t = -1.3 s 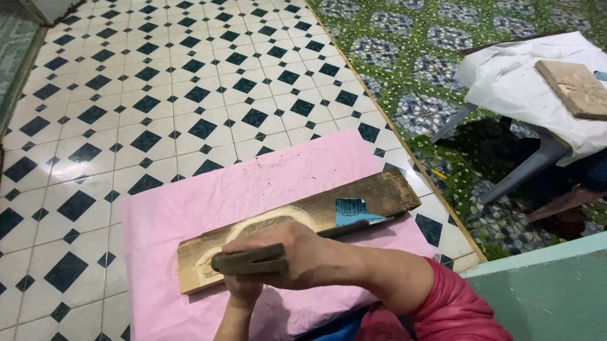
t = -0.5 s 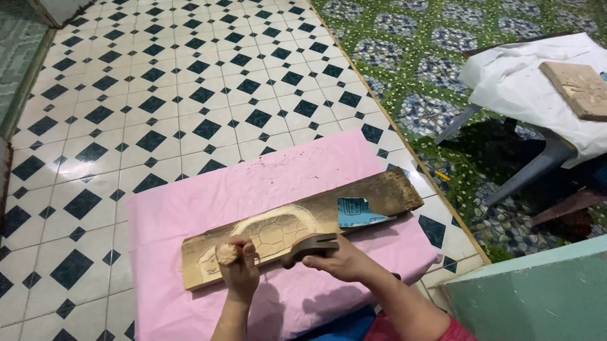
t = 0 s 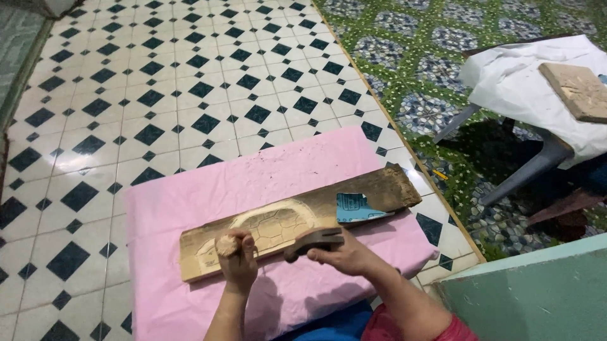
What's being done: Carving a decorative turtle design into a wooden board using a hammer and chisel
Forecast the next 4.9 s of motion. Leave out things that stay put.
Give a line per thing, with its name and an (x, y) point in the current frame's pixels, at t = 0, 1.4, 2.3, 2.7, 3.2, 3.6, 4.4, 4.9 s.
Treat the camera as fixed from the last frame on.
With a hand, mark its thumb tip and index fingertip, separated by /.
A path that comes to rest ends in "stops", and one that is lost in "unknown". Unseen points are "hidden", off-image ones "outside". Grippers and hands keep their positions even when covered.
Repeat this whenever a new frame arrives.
claw hammer with black handle: (318, 241) (268, 227) (261, 214) (259, 199) (257, 194) (231, 187) (254, 188) (245, 187)
wood-handled chisel: (232, 245) (225, 238) (227, 227) (237, 214) (238, 212) (233, 220) (231, 221) (240, 219)
left hand: (248, 238)/(252, 237) (230, 233)/(228, 227) (231, 219)/(242, 225) (250, 212)/(249, 217) (254, 210)/(252, 217) (233, 213)/(246, 224) (247, 211)/(241, 218) (265, 215)/(254, 226)
right hand: (304, 252)/(294, 243) (254, 251)/(233, 229) (238, 238)/(241, 226) (233, 222)/(242, 214) (239, 210)/(247, 205) (225, 200)/(237, 205) (219, 201)/(256, 215) (218, 203)/(257, 209)

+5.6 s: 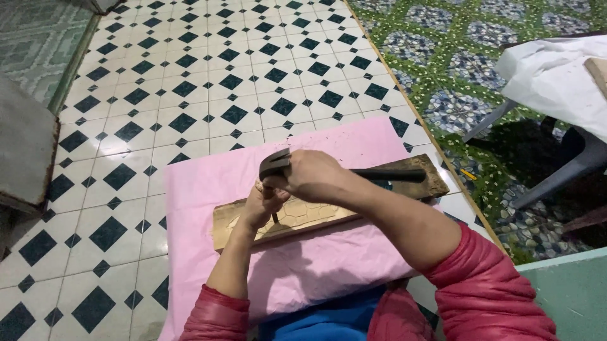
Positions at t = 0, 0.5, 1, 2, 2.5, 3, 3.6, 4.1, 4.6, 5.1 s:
claw hammer with black handle: (277, 165) (281, 167) (255, 167) (271, 164) (282, 166) (278, 162) (283, 173) (278, 174) (266, 164) (263, 165)
wood-handled chisel: (267, 197) (260, 193) (257, 205) (268, 201) (269, 201) (265, 199) (255, 202) (263, 200) (254, 198) (260, 199)
left hand: (288, 194)/(283, 194) (281, 194)/(273, 202) (279, 206)/(279, 203) (290, 206)/(287, 203) (292, 209)/(282, 215) (285, 199)/(274, 212) (272, 199)/(266, 207) (280, 198)/(273, 212) (265, 194)/(260, 210) (275, 196)/(268, 213)
right hand: (257, 175)/(281, 185) (265, 184)/(290, 186) (230, 184)/(250, 181) (243, 181)/(271, 184) (258, 179)/(284, 185) (253, 175)/(273, 173) (258, 191)/(276, 189) (255, 193)/(272, 189) (241, 182)/(254, 176) (236, 181)/(254, 174)

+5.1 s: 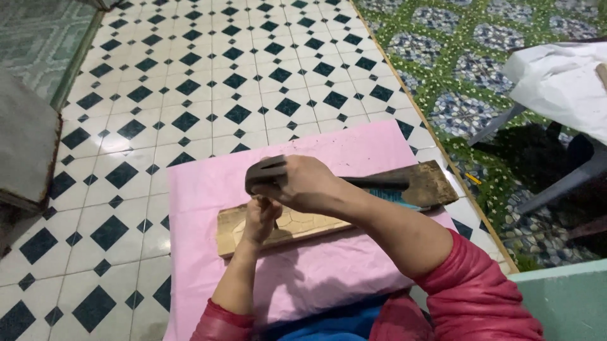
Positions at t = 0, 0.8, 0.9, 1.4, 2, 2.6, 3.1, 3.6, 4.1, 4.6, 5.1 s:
claw hammer with black handle: (268, 173) (292, 175) (290, 175) (285, 170) (256, 172) (247, 173) (271, 178) (271, 183) (251, 177) (271, 188) (266, 186)
wood-handled chisel: (264, 205) (248, 203) (247, 203) (249, 202) (244, 207) (253, 206) (231, 212) (245, 206) (254, 211) (244, 209) (251, 213)
left hand: (279, 202)/(271, 218) (257, 195)/(256, 193) (257, 196)/(255, 193) (265, 194)/(256, 193) (263, 198)/(260, 211) (266, 194)/(256, 209) (243, 200)/(237, 203) (255, 203)/(257, 211) (267, 206)/(264, 219) (231, 212)/(247, 221) (232, 213)/(253, 222)
right hand: (242, 190)/(260, 182) (267, 194)/(285, 194) (267, 193)/(285, 194) (262, 185)/(278, 186) (230, 191)/(245, 183) (227, 189)/(251, 193) (244, 197)/(269, 200) (247, 205)/(272, 203) (216, 192)/(244, 195) (248, 209)/(275, 207) (247, 209)/(268, 205)

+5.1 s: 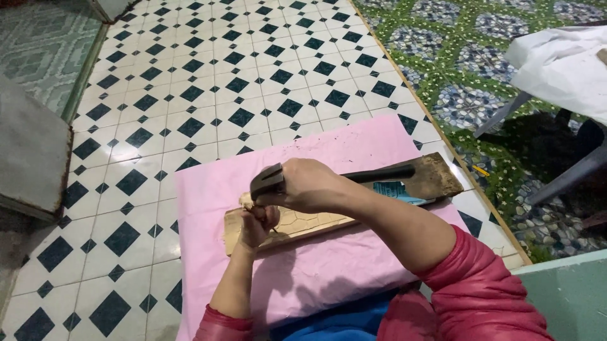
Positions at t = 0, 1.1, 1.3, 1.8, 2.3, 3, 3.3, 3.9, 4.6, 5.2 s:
claw hammer with black handle: (268, 181) (288, 176) (288, 180) (277, 181) (267, 172) (290, 195) (287, 192) (293, 190) (315, 197) (329, 191)
wood-handled chisel: (257, 211) (256, 203) (254, 199) (260, 201) (265, 205) (266, 214) (269, 216) (267, 219) (223, 224) (263, 204)
left hand: (238, 211)/(259, 219) (248, 205)/(259, 215) (246, 201)/(257, 210) (266, 204)/(271, 210) (267, 200)/(275, 218) (274, 213)/(276, 226) (279, 216)/(277, 229) (269, 224)/(276, 231) (218, 225)/(232, 215) (266, 206)/(276, 213)
right hand: (250, 203)/(271, 200) (267, 199)/(292, 199) (267, 203)/(292, 200) (259, 202)/(278, 199) (239, 191)/(258, 189) (268, 216)/(269, 200) (263, 210)/(261, 190) (272, 209)/(267, 189) (306, 204)/(305, 205) (318, 198)/(323, 204)

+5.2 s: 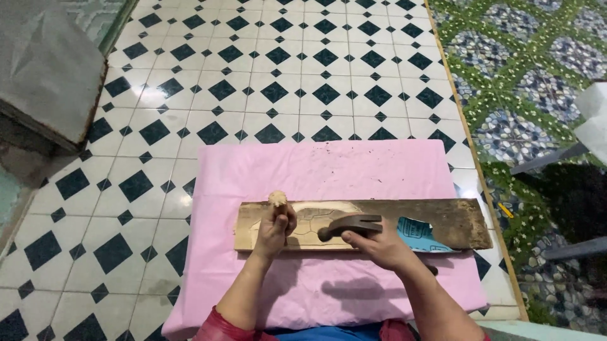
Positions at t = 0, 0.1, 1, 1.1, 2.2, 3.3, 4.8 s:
claw hammer with black handle: (353, 225) (347, 212) (309, 194) (305, 194) (274, 206) (262, 221) (261, 218)
wood-handled chisel: (280, 210) (283, 209) (276, 210) (280, 209) (248, 237) (246, 241) (250, 231)
left hand: (283, 215)/(290, 221) (289, 216)/(291, 220) (270, 216)/(278, 226) (274, 217)/(282, 231) (262, 232)/(265, 233) (255, 220)/(270, 225) (273, 231)/(271, 238)
right hand: (339, 231)/(343, 237) (333, 223)/(328, 209) (288, 206)/(284, 191) (283, 207)/(280, 188) (260, 218)/(250, 198) (248, 240)/(244, 221) (248, 255)/(240, 226)

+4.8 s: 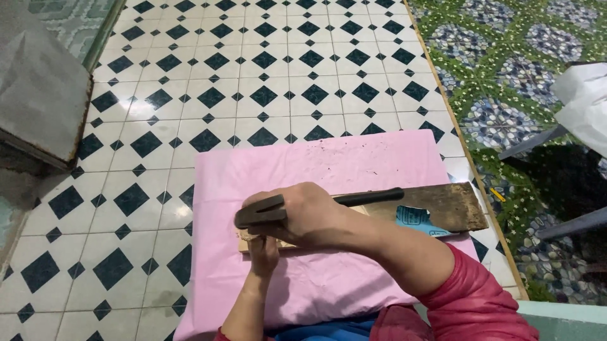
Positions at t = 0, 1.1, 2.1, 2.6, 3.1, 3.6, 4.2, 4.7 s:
claw hammer with black handle: (263, 213) (279, 213) (265, 212) (243, 234) (271, 222) (266, 233) (277, 225) (358, 222)
wood-handled chisel: (250, 233) (250, 238) (242, 239) (237, 237) (232, 235) (239, 242) (241, 232) (280, 221)
left hand: (273, 231)/(272, 238) (265, 230)/(270, 232) (263, 229)/(267, 228) (251, 227)/(250, 228) (247, 225)/(240, 228) (267, 226)/(255, 223) (264, 224)/(266, 219) (278, 221)/(286, 215)
right hand: (253, 250)/(243, 223) (267, 232)/(259, 209) (251, 231)/(237, 207) (238, 241)/(228, 227) (257, 248)/(252, 233) (254, 250)/(244, 228) (263, 249)/(258, 235) (350, 223)/(350, 239)

